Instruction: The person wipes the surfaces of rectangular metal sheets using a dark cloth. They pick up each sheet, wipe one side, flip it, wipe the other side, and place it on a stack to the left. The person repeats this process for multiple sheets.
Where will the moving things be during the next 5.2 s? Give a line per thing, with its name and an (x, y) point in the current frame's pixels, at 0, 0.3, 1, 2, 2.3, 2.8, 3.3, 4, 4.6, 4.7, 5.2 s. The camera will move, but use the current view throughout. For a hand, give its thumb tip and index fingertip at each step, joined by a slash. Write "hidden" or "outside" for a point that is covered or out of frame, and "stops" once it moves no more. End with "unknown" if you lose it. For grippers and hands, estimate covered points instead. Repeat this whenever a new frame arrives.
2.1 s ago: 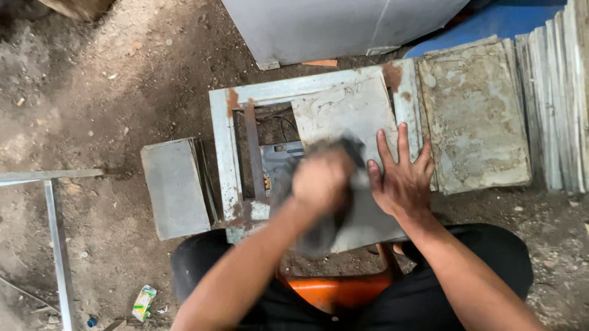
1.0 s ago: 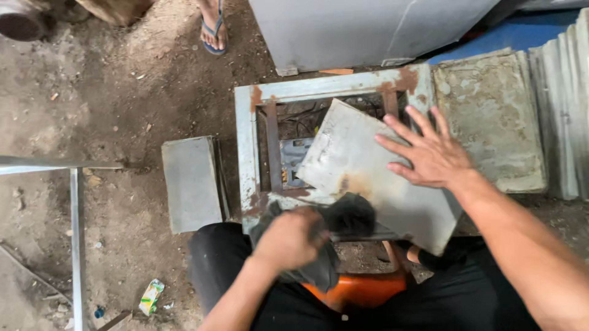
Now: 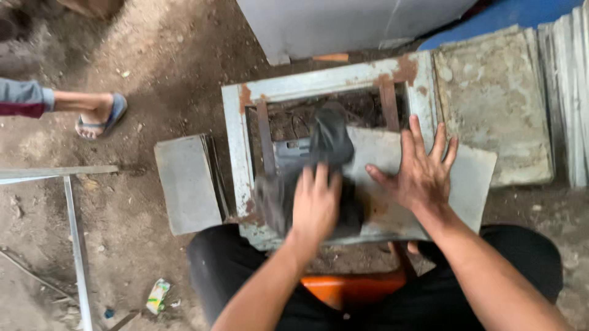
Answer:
dark cloth: (311, 184) (309, 188) (316, 139) (261, 181) (277, 184) (305, 212) (352, 145) (388, 212) (361, 244) (324, 237) (345, 178)
rectangular metal sheet with rust spot: (400, 184) (399, 182) (397, 184) (396, 184) (393, 174) (406, 186) (401, 188) (401, 185) (403, 173) (398, 162) (369, 145)
left hand: (329, 188)/(332, 171) (329, 180)/(335, 167) (341, 125)/(341, 116) (264, 166)/(247, 132) (274, 200)/(252, 162) (326, 260)/(321, 227) (384, 155)/(380, 134) (397, 242)/(402, 226) (364, 277)/(371, 246) (324, 249)/(323, 231) (367, 160)/(348, 131)
right hand: (369, 170)/(408, 129) (367, 170)/(407, 130) (372, 164)/(407, 132) (401, 155)/(451, 122) (476, 145)/(489, 152) (404, 160)/(429, 134) (413, 160)/(431, 137) (421, 156)/(442, 131) (443, 143)/(494, 132) (450, 142)/(492, 140) (436, 153)/(462, 145)

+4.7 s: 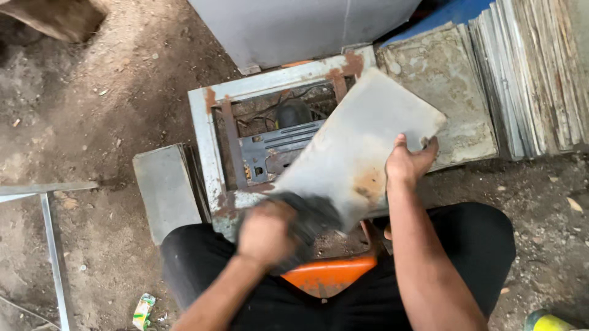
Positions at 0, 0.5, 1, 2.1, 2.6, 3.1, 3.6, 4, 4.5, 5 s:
dark cloth: (294, 225) (302, 163) (206, 175) (314, 158) (323, 186) (290, 187) (260, 184) (247, 172) (273, 169) (182, 181)
rectangular metal sheet with rust spot: (361, 152) (335, 139) (341, 139) (327, 155) (326, 161) (324, 157) (324, 154) (326, 151) (325, 153) (316, 153)
left hand: (295, 237)/(293, 220) (318, 143)/(303, 120) (207, 175)/(183, 163) (346, 172)/(352, 145) (358, 211)/(349, 180) (317, 201)/(316, 190) (288, 191)/(287, 178) (263, 192)/(249, 176) (289, 201)/(278, 175) (178, 164)/(167, 168)
right hand: (402, 129)/(439, 124) (393, 140)/(417, 131) (402, 144)/(415, 130) (383, 137)/(415, 126) (383, 138)/(415, 130) (382, 137)/(414, 130) (381, 138)/(416, 130) (380, 139)/(416, 129) (379, 139)/(415, 129) (256, 174)/(265, 140)

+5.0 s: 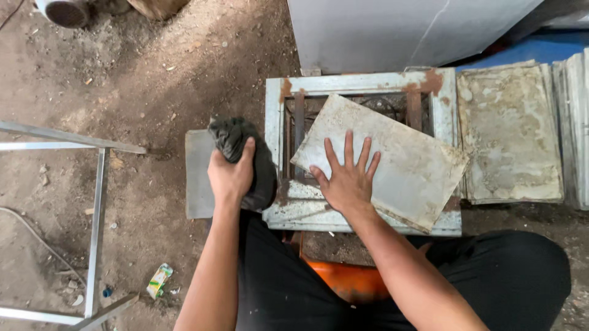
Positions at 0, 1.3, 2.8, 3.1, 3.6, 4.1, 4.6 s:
dark cloth: (247, 161) (353, 204) (352, 195) (305, 150) (305, 154) (310, 158) (334, 170)
rectangular metal sheet with rust spot: (377, 161) (402, 177) (395, 178) (396, 178) (396, 180) stops
left hand: (249, 144)/(235, 146) (365, 239)/(371, 206) (411, 271)/(425, 218) (336, 160)/(332, 140) (337, 154)/(332, 141) (335, 162)/(338, 153) (385, 173)/(390, 162)
right hand: (314, 169)/(328, 139) (419, 157)/(468, 147) (439, 191)/(501, 209) (436, 194)/(483, 213) (436, 193)/(476, 208) (435, 191)/(482, 207) (438, 195)/(473, 208)

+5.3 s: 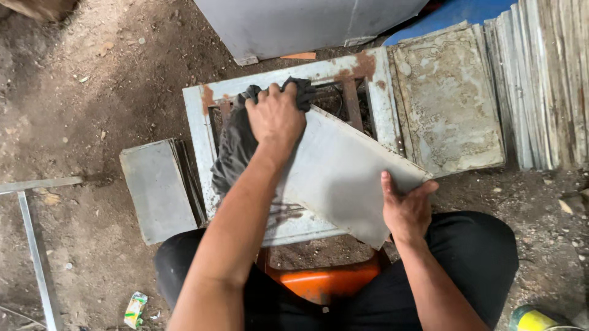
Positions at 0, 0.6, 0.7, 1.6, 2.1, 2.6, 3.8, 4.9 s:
dark cloth: (253, 133) (201, 150) (204, 157) (250, 183) (252, 184) (158, 188) (239, 194) (256, 161)
rectangular metal sheet with rust spot: (345, 173) (339, 164) (336, 165) (344, 160) (343, 158) (341, 178) (362, 163) (360, 171)
left hand: (290, 112)/(289, 98) (226, 139)/(209, 112) (220, 155)/(203, 127) (309, 191)/(302, 177) (312, 182)/(312, 166) (118, 163)/(116, 164) (299, 182)/(305, 166) (283, 198)/(290, 180)
right hand: (385, 175)/(425, 182) (389, 166)/(441, 169) (378, 162)/(431, 143) (343, 167)/(371, 135) (342, 165)/(371, 134) (341, 179)/(340, 130) (327, 183)/(345, 137) (347, 167)/(399, 130)

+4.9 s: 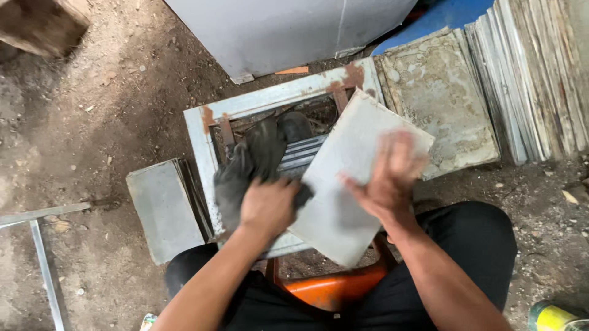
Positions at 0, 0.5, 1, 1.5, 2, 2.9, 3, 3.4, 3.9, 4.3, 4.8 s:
dark cloth: (258, 175) (108, 282) (117, 321) (306, 166) (307, 162) (206, 164) (208, 163) (303, 214) (321, 207) stops
rectangular metal sheet with rust spot: (359, 177) (334, 165) (316, 153) (322, 151) (324, 153) (321, 157) (322, 157) (346, 128) (198, 125) (139, 219) (166, 214)
left hand: (286, 209)/(292, 190) outside outside (352, 156)/(348, 122) (351, 132)/(350, 118) (222, 160)/(208, 152) (223, 165)/(210, 160) (378, 256)/(373, 227) (130, 212)/(122, 197) (148, 265)/(149, 268) (168, 249)/(170, 257)
right hand: (346, 173)/(392, 134) (325, 125)/(365, 97) (318, 169)/(313, 118) (369, 157)/(398, 121) (363, 156)/(397, 118) (362, 148)/(391, 116) (362, 146)/(394, 115) (385, 88)/(413, 85) (236, 36)/(245, 24) (147, 179)/(144, 159) (340, 102)/(342, 102)

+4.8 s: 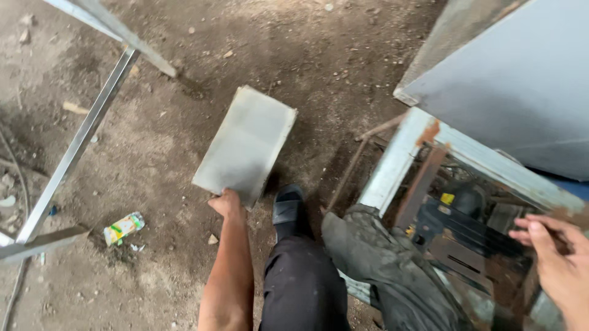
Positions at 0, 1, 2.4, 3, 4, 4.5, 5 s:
dark cloth: (387, 271) (357, 262) (425, 226) (352, 194) (427, 254) (398, 241) (403, 271)
rectangular metal sheet with rust spot: (245, 147) (300, 176) stops
stained rectangular metal sheet: hidden (579, 286) (451, 269) (457, 258) (463, 265) (452, 256) (456, 256)
left hand: (224, 181)/(214, 186) (379, 320)/(402, 281) (460, 291)/(479, 272) (393, 248)/(400, 225) outside (453, 319)/(510, 301) (447, 322)/(489, 313)
right hand: (536, 221)/(528, 219) (532, 321)/(516, 316) (514, 293)/(535, 312) (513, 291)/(529, 309) (522, 291)/(538, 309) (512, 291)/(530, 307) (524, 291)/(536, 308)

